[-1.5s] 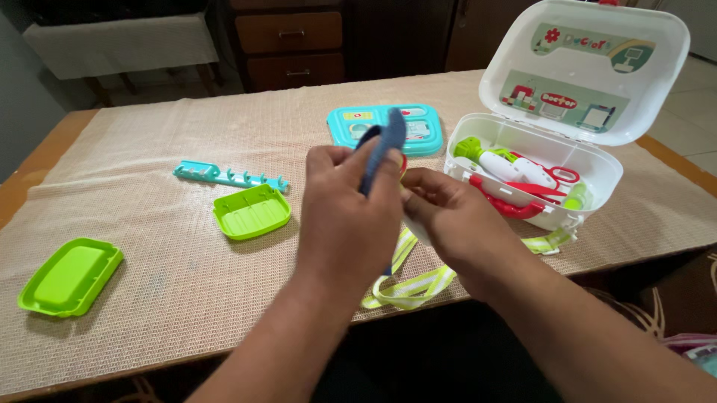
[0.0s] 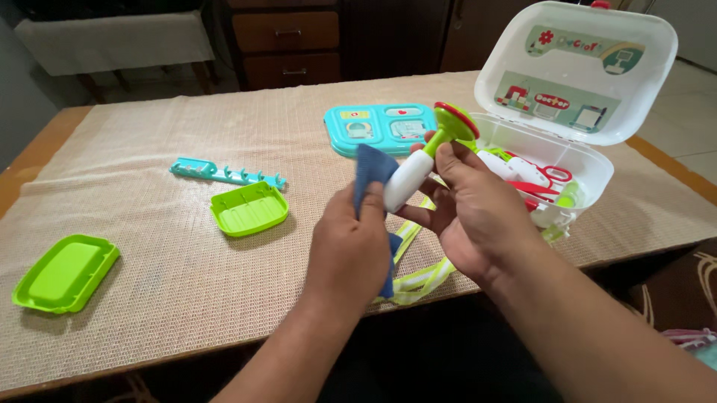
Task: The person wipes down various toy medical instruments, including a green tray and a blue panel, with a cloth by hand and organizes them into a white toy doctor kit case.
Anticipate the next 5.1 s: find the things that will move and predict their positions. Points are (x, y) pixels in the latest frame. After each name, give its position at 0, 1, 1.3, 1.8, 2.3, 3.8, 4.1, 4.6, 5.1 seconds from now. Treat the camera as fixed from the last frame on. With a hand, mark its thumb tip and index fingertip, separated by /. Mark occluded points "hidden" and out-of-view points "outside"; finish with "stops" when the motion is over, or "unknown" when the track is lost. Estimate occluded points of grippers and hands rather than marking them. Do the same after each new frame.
blue cloth: (374, 185) (377, 139) (381, 121) (405, 138) (373, 128) (394, 121) (421, 126) (408, 177) (372, 181)
toy instrument with white handle and round green-red head: (428, 157) (422, 175) (416, 168) (421, 188) (405, 160) (412, 173) (425, 98) (422, 176) (431, 177)
left hand: (374, 189)/(379, 187) (383, 151)/(382, 143) (387, 131)/(395, 136) (413, 153)/(398, 132) (374, 134)/(397, 152) (403, 148)/(388, 108) (428, 169)/(422, 136) (406, 206)/(405, 184) (334, 129)/(365, 144)
right hand: (446, 146)/(428, 144) (429, 167)/(416, 162) (413, 179)/(405, 164) (413, 178)/(406, 169) (402, 179)/(395, 166) (436, 142)/(392, 151) (460, 116)/(416, 117) (449, 110)/(417, 127) (433, 128)/(395, 140)

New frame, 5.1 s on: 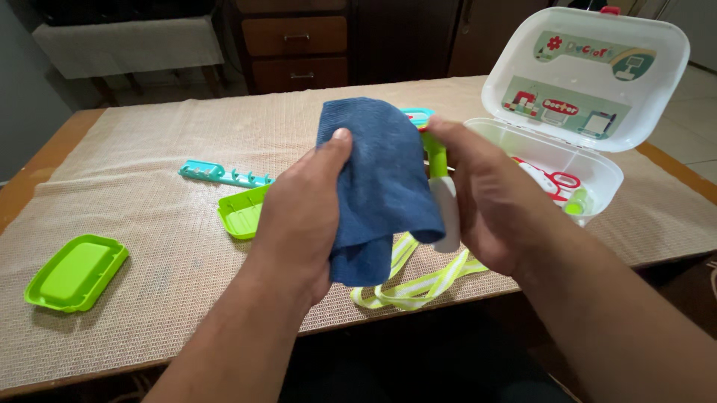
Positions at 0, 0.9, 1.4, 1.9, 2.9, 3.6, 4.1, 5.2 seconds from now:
blue cloth: (379, 185) (350, 222) (357, 215) (365, 224) (334, 242) (336, 244) (346, 225) (345, 277)
toy instrument with white handle and round green-red head: (440, 185) (446, 160) (427, 159) (439, 139) (357, 168) stops
left hand: (342, 132)/(372, 148) (361, 140)/(356, 159) (352, 155)/(348, 171) (314, 206)/(299, 227) (266, 206)/(273, 222) (317, 165)/(325, 172) (317, 201)/(322, 206) (258, 247)/(227, 258)
right hand: (441, 133)/(402, 143) (398, 162)/(388, 147) (390, 170)/(394, 177) (420, 164)/(440, 169) (360, 189)/(362, 172) (325, 204)/(324, 186) (343, 167)/(340, 160) (430, 233)/(447, 236)

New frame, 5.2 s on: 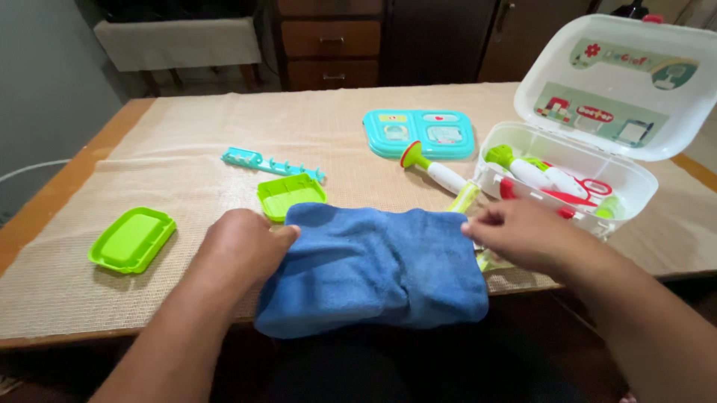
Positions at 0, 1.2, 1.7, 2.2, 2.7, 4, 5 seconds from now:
blue cloth: (375, 269) (374, 189) (375, 164) (380, 203) (387, 207) (347, 175) (379, 173)
toy instrument with white handle and round green-red head: (437, 170) (437, 170) (437, 170) (437, 170) (437, 170) (407, 161) (431, 173)
left hand: (298, 235)/(268, 243) (278, 156)/(277, 137) (264, 149)/(260, 140) (287, 138)/(291, 154) (377, 167)/(374, 164) (336, 134)/(342, 151) (398, 158)/(387, 126)
right hand: (459, 233)/(475, 238) (497, 150)/(487, 152) (504, 143)/(499, 140) (486, 134)/(478, 147) (434, 137)/(411, 148) (420, 180)/(416, 165) (432, 171)/(411, 187)

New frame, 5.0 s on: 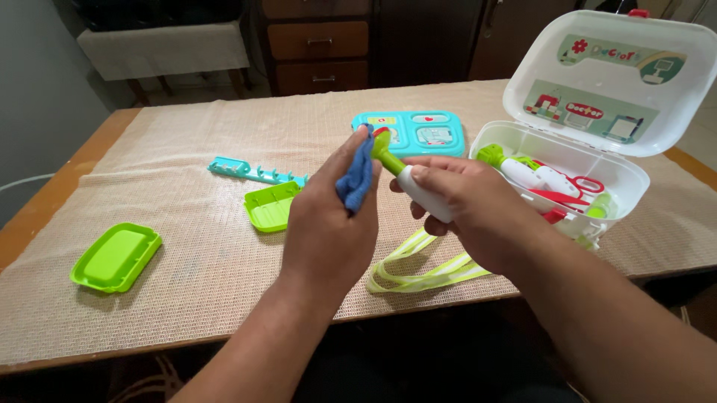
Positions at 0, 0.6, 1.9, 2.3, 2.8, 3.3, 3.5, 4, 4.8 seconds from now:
blue cloth: (357, 177) (410, 189) (412, 188) (422, 197) (420, 211) (363, 152) (429, 138) (403, 196) (413, 203)
toy instrument with white handle and round green-red head: (408, 177) (409, 137) (375, 120) (420, 127) (423, 145) (431, 153) (448, 156) (489, 162) (595, 148)
left hand: (376, 161)/(363, 127) (452, 212)/(450, 179) (399, 127)/(397, 144) (421, 147)/(413, 159) (442, 170)/(428, 188) (369, 114)/(371, 151) (451, 127)/(438, 117) (398, 149)/(399, 174) (480, 177)/(466, 156)
right hand: (414, 171)/(394, 188) (460, 136)/(411, 151) (417, 155)/(418, 142) (424, 131)/(394, 117) (442, 126)/(421, 126) (428, 156)/(417, 159) (428, 163)/(419, 172) (489, 161)/(475, 156) (596, 154)/(589, 144)

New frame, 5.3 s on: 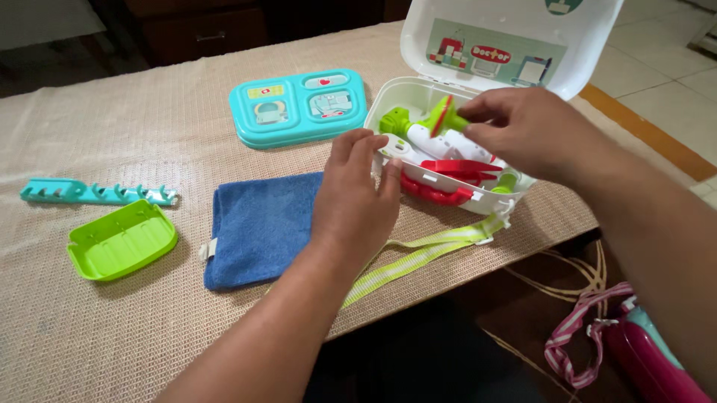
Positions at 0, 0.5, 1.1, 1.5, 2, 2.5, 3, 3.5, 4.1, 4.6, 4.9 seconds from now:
blue cloth: (269, 229) (269, 229) (269, 229) (269, 229) (269, 229) (269, 229) (269, 229) (269, 229) (269, 229) (249, 265) (261, 259)
toy instrument with white handle and round green-red head: (457, 123) (399, 147) (404, 151) (403, 151) (406, 150) (402, 152) stops
green ribbed toy tray with stickers: (122, 241) (122, 241) (122, 241) (122, 241) (122, 241) (122, 241) (125, 239) (169, 193) (346, 204) (354, 204) (353, 201)
left hand: (397, 163)/(384, 142) (399, 166)/(380, 141) (401, 169)/(386, 143) (400, 170)/(389, 145) (401, 166)/(387, 138) (275, 170)/(266, 161) (133, 275)/(114, 254) (100, 208)/(121, 204) (206, 240)/(166, 229) (264, 230)/(221, 227) (253, 231)/(236, 221)
right hand: (470, 134)/(465, 117) (405, 157)/(404, 138) (410, 156)/(416, 145) (410, 157)/(415, 149) (416, 150)/(418, 142) (332, 133)/(329, 126) (170, 237)/(173, 223) (173, 196)/(191, 157) (337, 190)/(342, 167) (353, 189)/(368, 161) (352, 186)/(351, 165)

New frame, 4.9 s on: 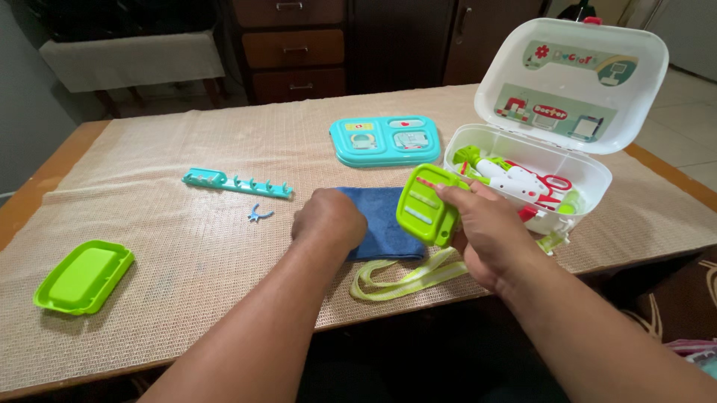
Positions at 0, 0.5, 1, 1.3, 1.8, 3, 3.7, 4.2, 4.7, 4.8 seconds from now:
blue cloth: (379, 223) (371, 221) (383, 147) (402, 152) (386, 156) (371, 149) (409, 152) (404, 160) (388, 178) (373, 165)
green ribbed toy tray with stickers: (431, 205) (431, 195) (424, 190) hidden hidden (414, 190) hidden hidden (374, 137) hidden
left hand: (350, 218)/(333, 212) (354, 205)/(350, 210) (404, 167)/(391, 154) (426, 175)/(381, 123) (421, 166)/(385, 131) (396, 136)/(380, 129) (427, 187)/(419, 127) (415, 199)/(415, 134) (402, 213)/(395, 154) (392, 194)/(379, 136)
right hand: (442, 185)/(437, 174) (443, 176)/(448, 163) (433, 154)/(417, 156) (425, 143)/(396, 146) (421, 132)/(389, 145) (403, 147)/(382, 166) (460, 100)/(404, 119) (449, 107)/(402, 121) (432, 123)/(387, 139) (425, 121)/(385, 133)

